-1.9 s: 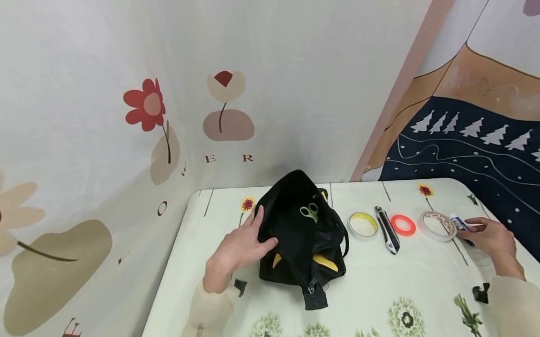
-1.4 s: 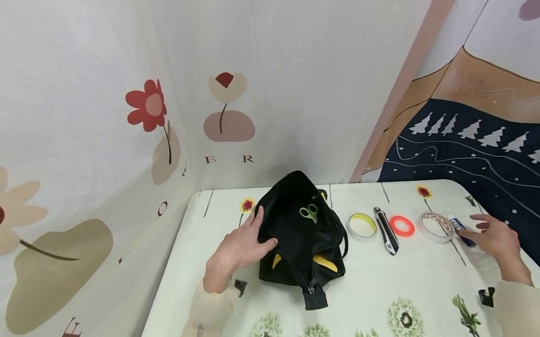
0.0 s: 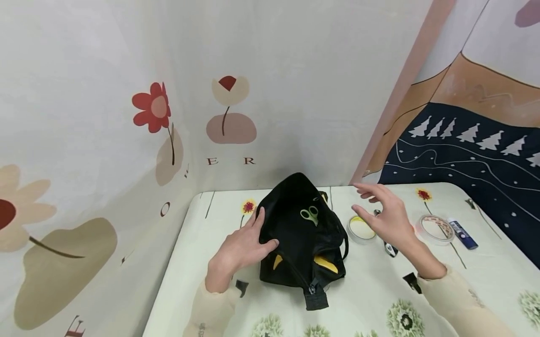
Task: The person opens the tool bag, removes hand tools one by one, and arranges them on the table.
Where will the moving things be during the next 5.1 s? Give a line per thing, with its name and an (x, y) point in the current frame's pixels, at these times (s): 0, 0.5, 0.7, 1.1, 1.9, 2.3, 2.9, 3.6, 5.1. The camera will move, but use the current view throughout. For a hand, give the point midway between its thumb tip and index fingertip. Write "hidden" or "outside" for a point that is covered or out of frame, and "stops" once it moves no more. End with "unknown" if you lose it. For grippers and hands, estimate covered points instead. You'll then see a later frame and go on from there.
light green scissors: (314, 219) (314, 219) (314, 219) (314, 219) (300, 217) (299, 226) (302, 226) (298, 229) (300, 209)
right hand: (349, 197) (306, 205) (294, 210) (279, 216) (283, 220) (283, 224) (293, 222) (289, 225) (289, 204)

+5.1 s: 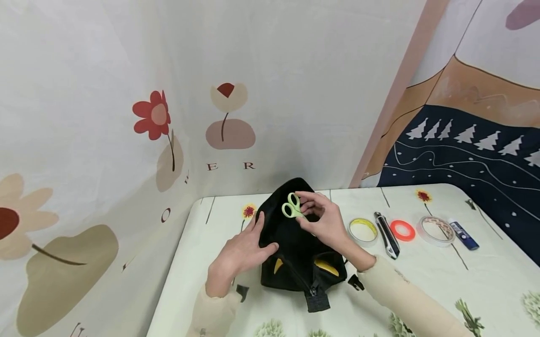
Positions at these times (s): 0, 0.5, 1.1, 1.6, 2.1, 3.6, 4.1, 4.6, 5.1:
light green scissors: (298, 211) (318, 204) (365, 206) (417, 203) (453, 205) (477, 230) stops
right hand: (289, 207) (311, 203) (361, 203) (414, 201) (451, 203) (476, 231) (466, 214) (436, 204) (404, 200)

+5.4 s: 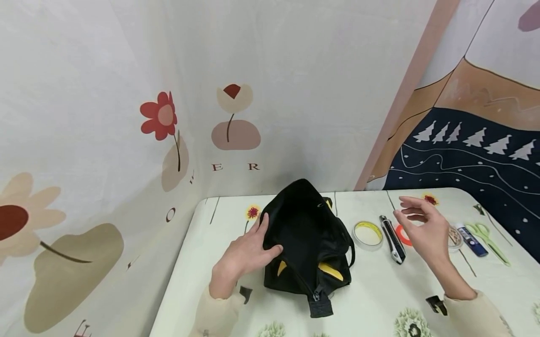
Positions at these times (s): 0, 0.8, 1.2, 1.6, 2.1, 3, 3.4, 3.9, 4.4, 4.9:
right hand: (391, 206) (330, 218) (333, 210) (334, 200) (318, 198) (309, 194) (301, 198) (289, 210) (282, 216) (279, 223)

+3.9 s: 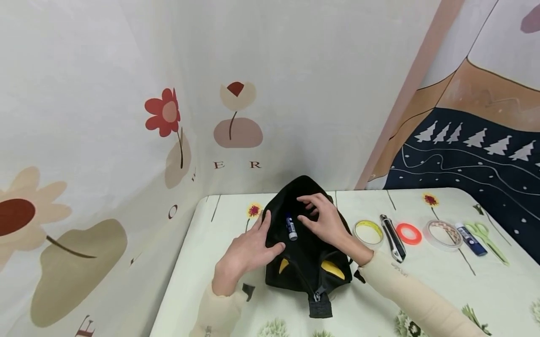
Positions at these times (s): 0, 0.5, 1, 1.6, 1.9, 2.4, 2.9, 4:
blue and white glue stick: (291, 228) (291, 228) (291, 228) (290, 226) (290, 226) (293, 227) (295, 219) (367, 192)
right hand: (291, 208) (284, 214) (281, 221) (279, 223) (281, 225) (284, 227) (287, 217) (362, 192)

